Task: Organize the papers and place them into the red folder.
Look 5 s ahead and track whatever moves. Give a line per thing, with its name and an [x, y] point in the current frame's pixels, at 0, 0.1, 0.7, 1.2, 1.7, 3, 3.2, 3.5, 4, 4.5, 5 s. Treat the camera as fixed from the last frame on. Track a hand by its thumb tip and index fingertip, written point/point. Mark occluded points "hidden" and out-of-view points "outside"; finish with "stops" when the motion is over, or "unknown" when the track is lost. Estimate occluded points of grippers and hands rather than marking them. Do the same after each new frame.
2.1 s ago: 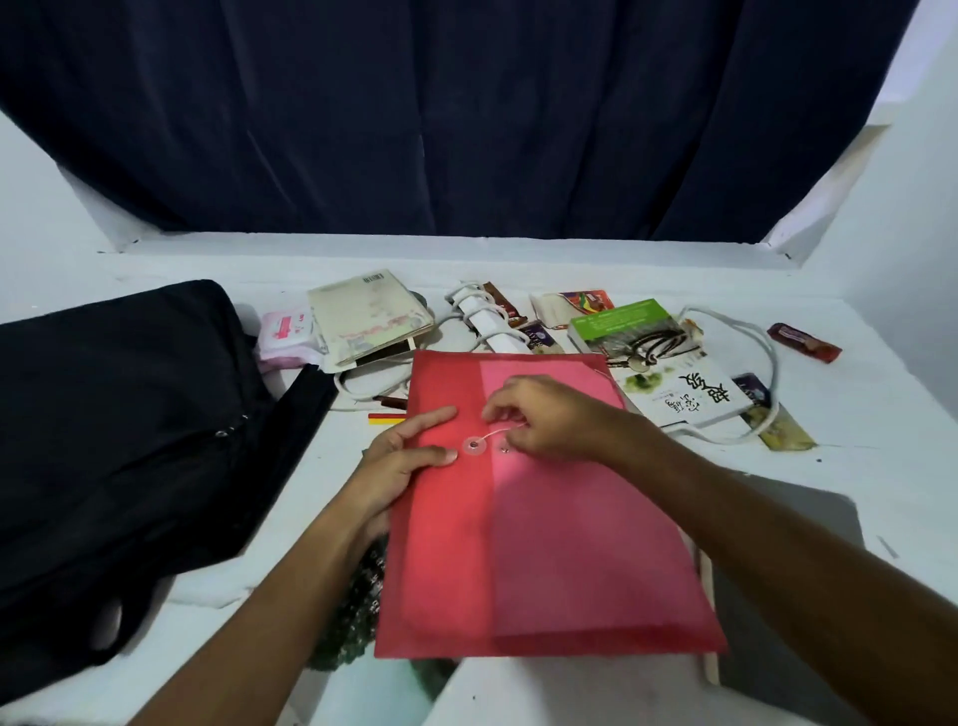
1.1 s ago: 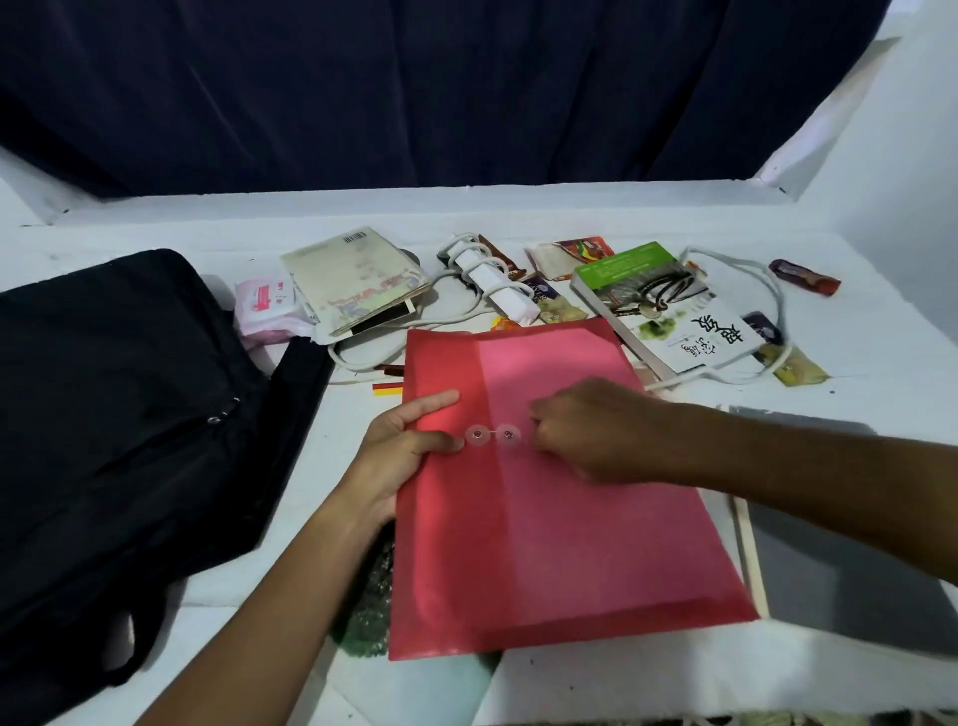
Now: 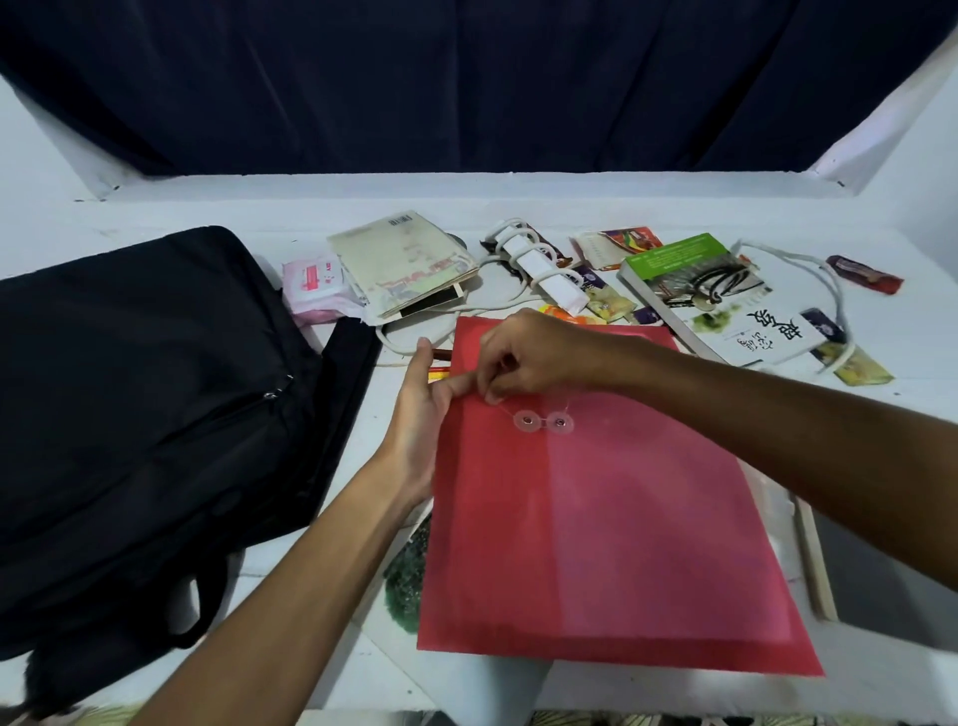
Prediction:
red plastic string-tie folder: [587, 486] [590, 489] [579, 469] [589, 468] [587, 517] [609, 514] [584, 476] [577, 459] [585, 481] [590, 490] [587, 516]
left hand: [429, 337]/[513, 384] [440, 342]/[518, 388] [486, 425]/[500, 378] [491, 420]/[508, 373] [491, 415]/[525, 392] [489, 400]/[517, 360] [470, 398]/[498, 349] [471, 391]/[495, 344] [478, 398]/[512, 353] [478, 401]/[508, 356] [476, 419]/[516, 378]
right hand: [486, 399]/[478, 399] [496, 398]/[487, 396] [582, 397]/[570, 403] [583, 428]/[596, 444] [529, 439]/[527, 443] [524, 397]/[529, 396] [553, 382]/[543, 391] [563, 395]/[562, 409] [531, 375]/[523, 387] [521, 403]/[536, 419] [498, 425]/[508, 426]

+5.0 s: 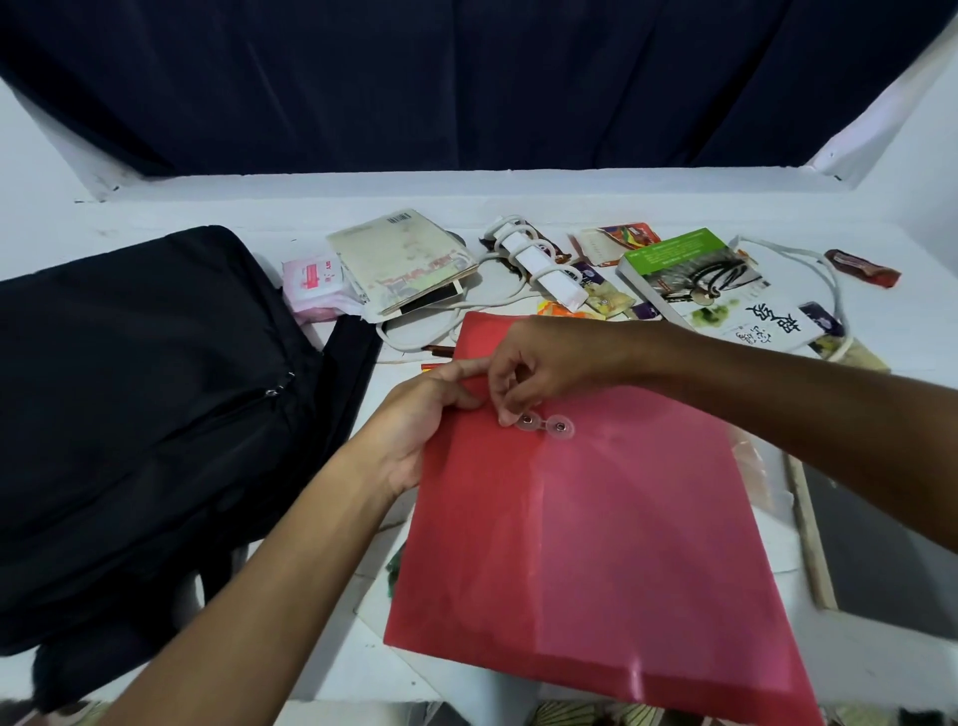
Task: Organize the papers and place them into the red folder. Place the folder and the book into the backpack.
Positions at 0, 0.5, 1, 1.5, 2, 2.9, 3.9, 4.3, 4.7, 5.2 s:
red plastic string-tie folder: [587, 509] [589, 513] [533, 492] [315, 491] [222, 362] [360, 492] [334, 469] [256, 409] [161, 388] [140, 386]
black backpack: [142, 419] [142, 419] [142, 419] [142, 419] [142, 419] [242, 363] [265, 370] [295, 389] [295, 363] [281, 369]
left hand: [476, 413]/[515, 373] [467, 424]/[503, 378] [439, 439]/[488, 375] [131, 426]/[260, 447] outside outside [146, 429]/[149, 347] [57, 268]/[81, 260] outside outside
right hand: [497, 419]/[507, 421] [511, 409]/[516, 418] [550, 363]/[545, 330] [560, 541]/[511, 445] [384, 457]/[363, 381] [360, 641]/[412, 584] [358, 536]/[333, 526] [215, 492]/[168, 449] [65, 429]/[3, 371] [11, 412]/[28, 401]

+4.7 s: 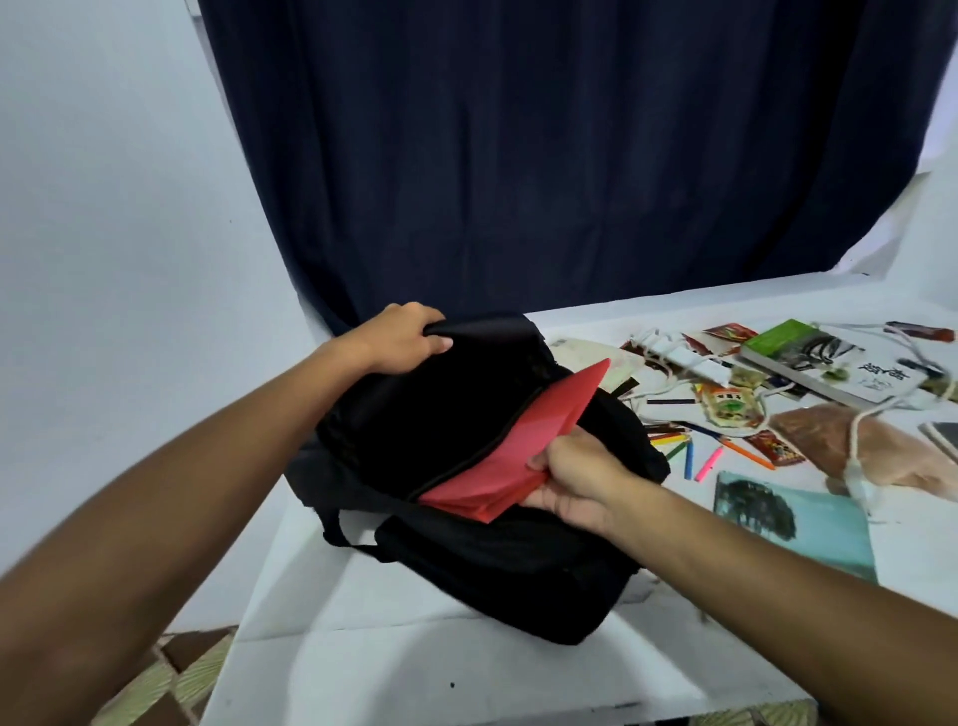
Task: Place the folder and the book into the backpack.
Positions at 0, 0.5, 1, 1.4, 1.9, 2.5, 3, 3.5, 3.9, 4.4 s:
red plastic string-tie folder: [509, 461] [451, 472] [519, 518] stops
black backpack: [464, 472] [421, 472] [443, 490] [472, 520] [505, 541] [490, 519] [471, 479] [505, 461] [560, 467] [563, 460]
teal book with tree cover: [793, 527] [793, 527] [793, 527] [805, 553] [816, 552] [547, 481] [479, 437] [468, 446] stops
left hand: [450, 339]/[443, 349] [407, 355]/[417, 349] [424, 378]/[435, 370] [448, 424]/[450, 400] [462, 447]/[456, 417] [433, 383]/[437, 372] [438, 359]/[450, 352] [428, 332]/[439, 324] [443, 351]/[451, 336] [442, 354]/[449, 340]
right hand: [533, 471]/[518, 431] [445, 480]/[437, 477] [634, 423]/[629, 427] [794, 701]/[693, 532] [779, 528]/[705, 519] [611, 457]/[556, 409] [481, 432]/[520, 407] [621, 321]/[605, 303] [598, 382]/[595, 386] [585, 375]/[589, 365]

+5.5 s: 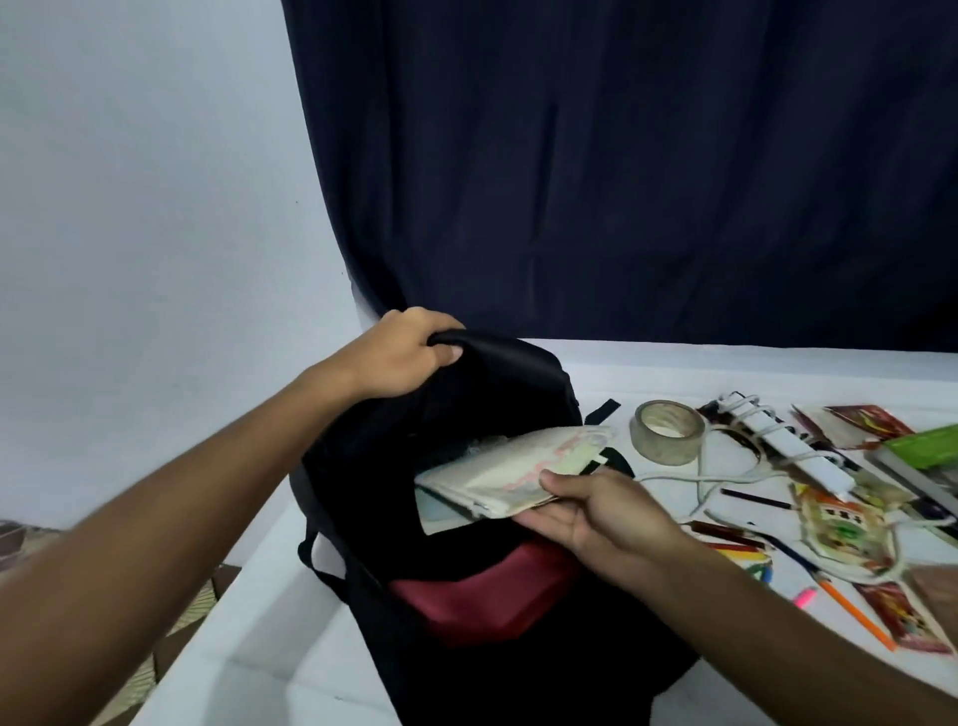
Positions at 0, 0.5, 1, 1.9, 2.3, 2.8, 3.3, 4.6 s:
black backpack: [479, 539] [477, 546] [487, 564] [486, 604] [470, 601] [540, 577] [560, 582] [564, 579]
cream paperback book: [512, 469] [477, 468] [481, 476] hidden hidden hidden hidden hidden
green and white book with yellow back: [928, 467] [928, 467] [928, 467] [928, 467] [928, 467] [928, 467] [928, 467] outside
left hand: [454, 346]/[471, 342] [439, 363]/[467, 345] [444, 375]/[469, 351] [477, 605]/[455, 544] [394, 581]/[341, 538] [479, 544]/[431, 508] [506, 531]/[533, 478] [611, 606]/[634, 522]
right hand: [528, 487]/[515, 470] [475, 487]/[475, 488] [419, 549]/[432, 492] [597, 456]/[593, 466] [529, 497]/[534, 465] [620, 489]/[615, 460] [651, 473]/[654, 478] outside

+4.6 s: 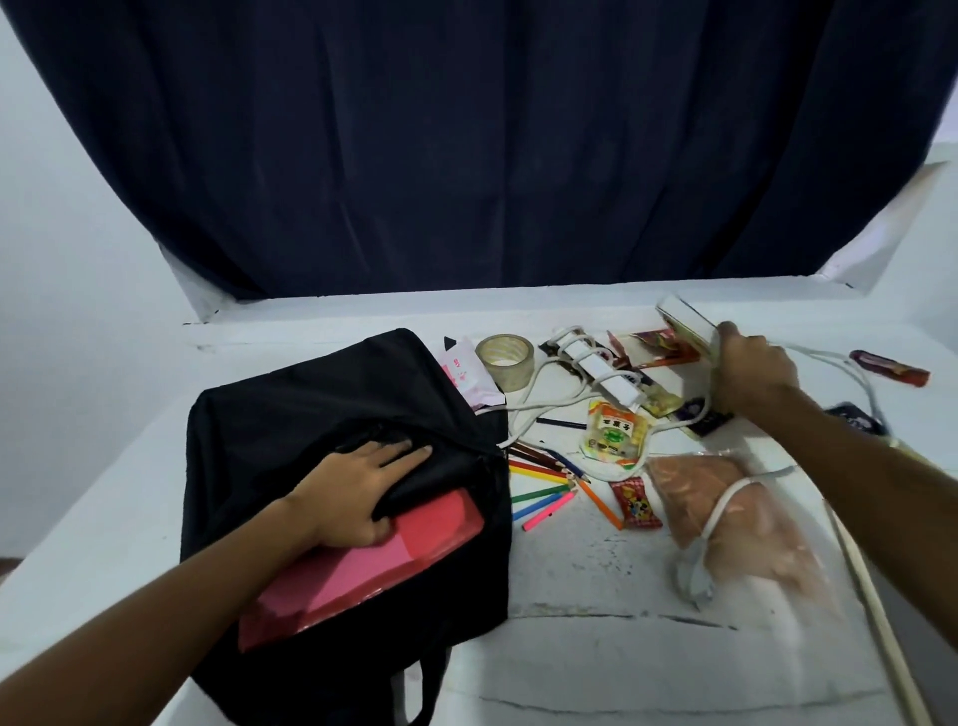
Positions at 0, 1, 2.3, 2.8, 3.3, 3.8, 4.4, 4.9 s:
black backpack: [344, 509] [295, 488] [297, 493] [316, 506] [329, 512] [328, 518] [328, 535] [308, 498]
green and white book with yellow back: [700, 332] [370, 513] [348, 428] [360, 460] stops
dark gray book: [906, 614] [906, 614] [906, 614] [906, 614] outside [891, 530] [293, 564] [267, 474]
left hand: [386, 527]/[422, 450] [318, 355]/[345, 349] [297, 351]/[340, 332] [352, 435]/[382, 401] [367, 462]/[386, 420] [364, 469]/[382, 422] [318, 364]/[360, 348] [293, 307]/[350, 277]
right hand: [731, 364]/[731, 341] [440, 449]/[402, 441] [329, 474]/[325, 455] [753, 552]/[772, 535] [895, 659]/[911, 623] outside/[934, 420] [494, 469]/[454, 452] [357, 453]/[365, 431]

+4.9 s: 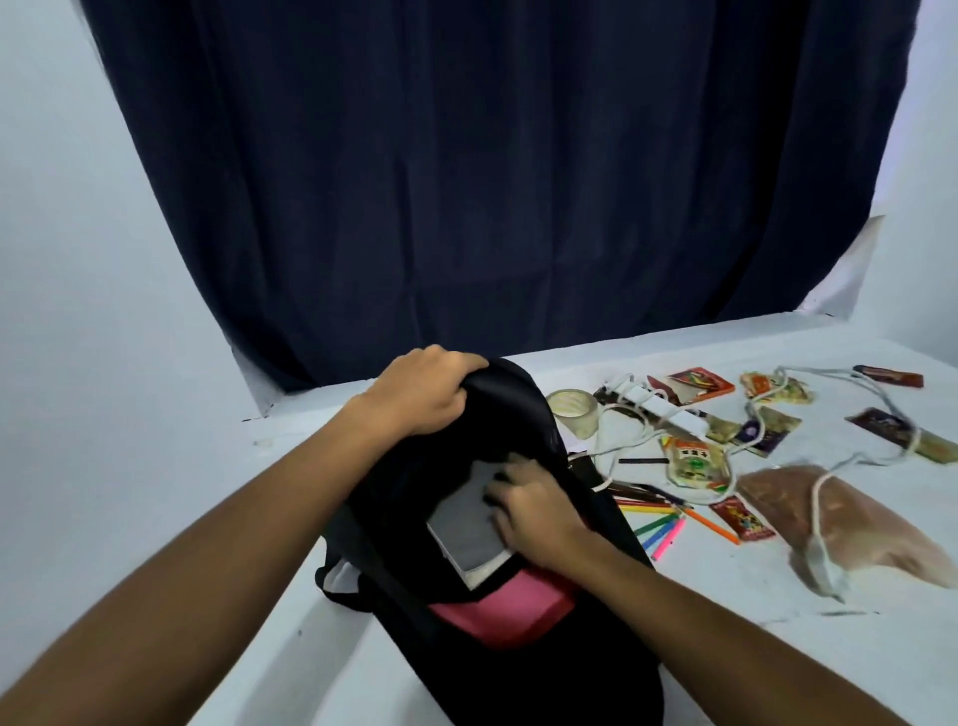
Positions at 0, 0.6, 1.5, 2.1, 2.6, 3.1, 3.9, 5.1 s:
black backpack: [486, 554] [473, 543] [517, 540] [520, 528] [493, 510] [485, 495] [502, 514] [506, 519]
dark gray book: [476, 527] [453, 528] [522, 438] stops
pink wet wipes pack: [575, 440] [575, 440] [538, 427] [568, 411] [414, 482] hidden hidden [428, 483]
roll of clear tape: [572, 413] [572, 413] [572, 413] [572, 413] [572, 413] [572, 413] hidden [521, 288]
left hand: [451, 381]/[487, 351] [450, 407]/[485, 384] [441, 404]/[426, 389] [434, 396]/[441, 401] [467, 369]/[458, 374] [450, 367]/[441, 374] [444, 382]/[440, 390] [442, 396]/[447, 397]
right hand: [493, 512]/[487, 492] [432, 515]/[462, 502] [541, 433]/[559, 424] [563, 369]/[574, 351] [419, 475]/[423, 444] [385, 509]/[377, 492] [499, 431]/[461, 445] [570, 300]/[554, 303]

